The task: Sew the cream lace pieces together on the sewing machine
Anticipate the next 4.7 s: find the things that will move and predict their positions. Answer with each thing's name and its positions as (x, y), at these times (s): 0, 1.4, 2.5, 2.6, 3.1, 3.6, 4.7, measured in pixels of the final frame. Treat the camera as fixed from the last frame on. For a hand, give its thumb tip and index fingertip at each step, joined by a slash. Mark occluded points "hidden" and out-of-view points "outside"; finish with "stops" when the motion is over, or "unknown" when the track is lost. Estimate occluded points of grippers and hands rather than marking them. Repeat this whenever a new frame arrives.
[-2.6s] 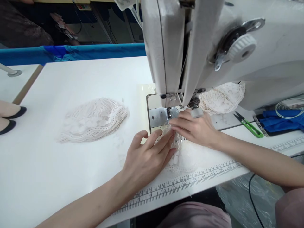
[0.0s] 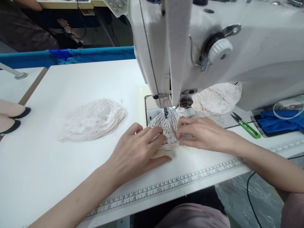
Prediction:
cream lace piece: (169, 128) (170, 125) (169, 121) (169, 120) (169, 117) (165, 118) (165, 115)
left hand: (169, 148)/(166, 140) (164, 141)/(172, 134) (163, 130)/(171, 122) (163, 129)/(171, 122) (164, 119)/(167, 127) (168, 142)/(172, 131) (167, 136)/(170, 126)
right hand: (180, 140)/(182, 140) (183, 132)/(177, 134) (181, 121)/(174, 122) (181, 120)/(174, 122) (174, 118)/(174, 120) (176, 128)/(172, 130) (179, 124)/(171, 123)

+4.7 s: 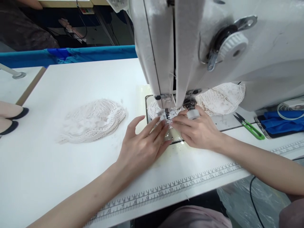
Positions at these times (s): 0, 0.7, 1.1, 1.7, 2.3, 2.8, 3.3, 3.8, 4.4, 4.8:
cream lace piece: (166, 116) (164, 113) (164, 111) (164, 109) (166, 128) (173, 134) (175, 134) (174, 132) (170, 127) (170, 130)
left hand: (169, 137)/(172, 127) (169, 135)/(171, 124) (169, 132)/(170, 122) (169, 131)/(171, 121) (161, 126)/(164, 125) (168, 135)/(172, 126) (172, 138)/(173, 127) (171, 135)/(172, 124) (168, 141)/(167, 132) (163, 142)/(170, 131)
right hand: (181, 125)/(172, 124) (181, 125)/(172, 123) (182, 123)/(173, 121) (182, 122)/(173, 119) (184, 121)/(175, 123) (183, 124)/(176, 123) (181, 123)/(176, 121) (181, 122)/(176, 120) (177, 134)/(173, 129) (180, 131)/(176, 135)

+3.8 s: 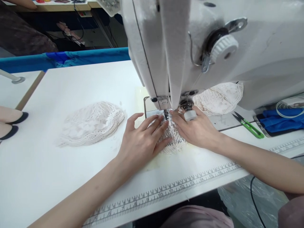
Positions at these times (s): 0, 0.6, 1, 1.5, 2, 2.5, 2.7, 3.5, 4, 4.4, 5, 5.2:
cream lace piece: (173, 133) (169, 128) (169, 131) (168, 128) (167, 127) (166, 121) (165, 120) (161, 114) (160, 111) (157, 108) (143, 135) (165, 152)
left hand: (170, 136)/(171, 125) (168, 143)/(166, 133) (163, 144)/(169, 132) (161, 138)/(168, 128) (160, 135)/(167, 123) (164, 137)/(171, 129) (164, 134)/(170, 125) (165, 136)/(170, 126) (166, 134)/(169, 121) (166, 132)/(166, 116) (178, 175)/(176, 164) (162, 135)/(157, 128)
right hand: (180, 123)/(175, 121) (176, 135)/(172, 130) (179, 132)/(175, 136) (178, 129)/(174, 132) (178, 127)/(171, 128) (176, 130)/(171, 129) (177, 127)/(170, 126) (176, 127)/(172, 125) (174, 127)/(171, 121) (174, 127)/(171, 120) (173, 145)/(164, 146) (184, 147)/(186, 155)

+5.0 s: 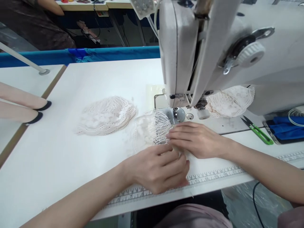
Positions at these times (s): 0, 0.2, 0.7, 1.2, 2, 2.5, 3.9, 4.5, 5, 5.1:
cream lace piece: (153, 130) (173, 148) (182, 150) (184, 151) (185, 154) (199, 160) (185, 132) (186, 130) (185, 121) (186, 121)
left hand: (185, 170)/(184, 160) (171, 131)/(167, 124) (169, 128)/(170, 130) (171, 134)/(173, 137) (171, 133)/(176, 132) (179, 142)/(178, 146) (177, 135)/(182, 125) (178, 134)/(181, 124) (171, 127)/(178, 121) (173, 124)/(177, 122)
right hand: (181, 142)/(172, 142) (192, 144)/(193, 153) (189, 135)/(185, 136) (183, 134)/(179, 128) (187, 137)/(184, 139) (185, 137)/(185, 141) (183, 121)/(187, 122) (185, 119)/(187, 119) (186, 125)/(183, 124) (187, 121)/(184, 121)

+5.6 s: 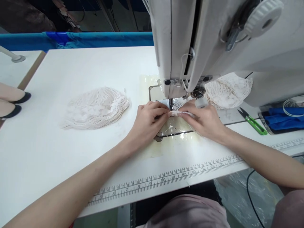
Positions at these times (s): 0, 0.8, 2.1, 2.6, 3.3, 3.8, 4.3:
cream lace piece: (180, 110) (179, 110) (177, 109) (176, 107) (181, 116) (166, 118) (164, 111)
left hand: (170, 112)/(173, 118) (173, 131)/(178, 123) (172, 122)/(172, 116) (171, 119)/(172, 112) (173, 125)/(169, 122) (150, 108)/(156, 104) (169, 124)/(172, 116)
right hand: (181, 114)/(178, 113) (184, 121)/(180, 124) (178, 120)/(175, 114) (178, 119)/(174, 112) (189, 109)/(182, 108) (191, 116)/(177, 117) (186, 121)/(174, 122)

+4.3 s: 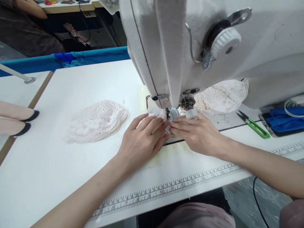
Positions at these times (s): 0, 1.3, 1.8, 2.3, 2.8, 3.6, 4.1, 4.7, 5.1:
cream lace piece: (161, 120) (162, 124) (165, 125) (163, 127) (160, 119) (160, 117) (158, 114) (157, 115) (156, 113)
left hand: (166, 133)/(169, 125) (169, 128)/(168, 119) (168, 120)/(168, 121) (167, 121)/(169, 123) (168, 136)/(173, 130) (166, 136)/(173, 128) (165, 131)/(173, 125) (168, 137)/(172, 130) (166, 132)/(170, 127)
right hand: (182, 129)/(171, 130) (173, 118)/(173, 120) (173, 115)/(172, 115) (172, 118)/(172, 119) (177, 128)/(175, 131) (176, 130)/(174, 130) (176, 127)/(174, 126) (175, 129)/(174, 127) (175, 125)/(176, 124)

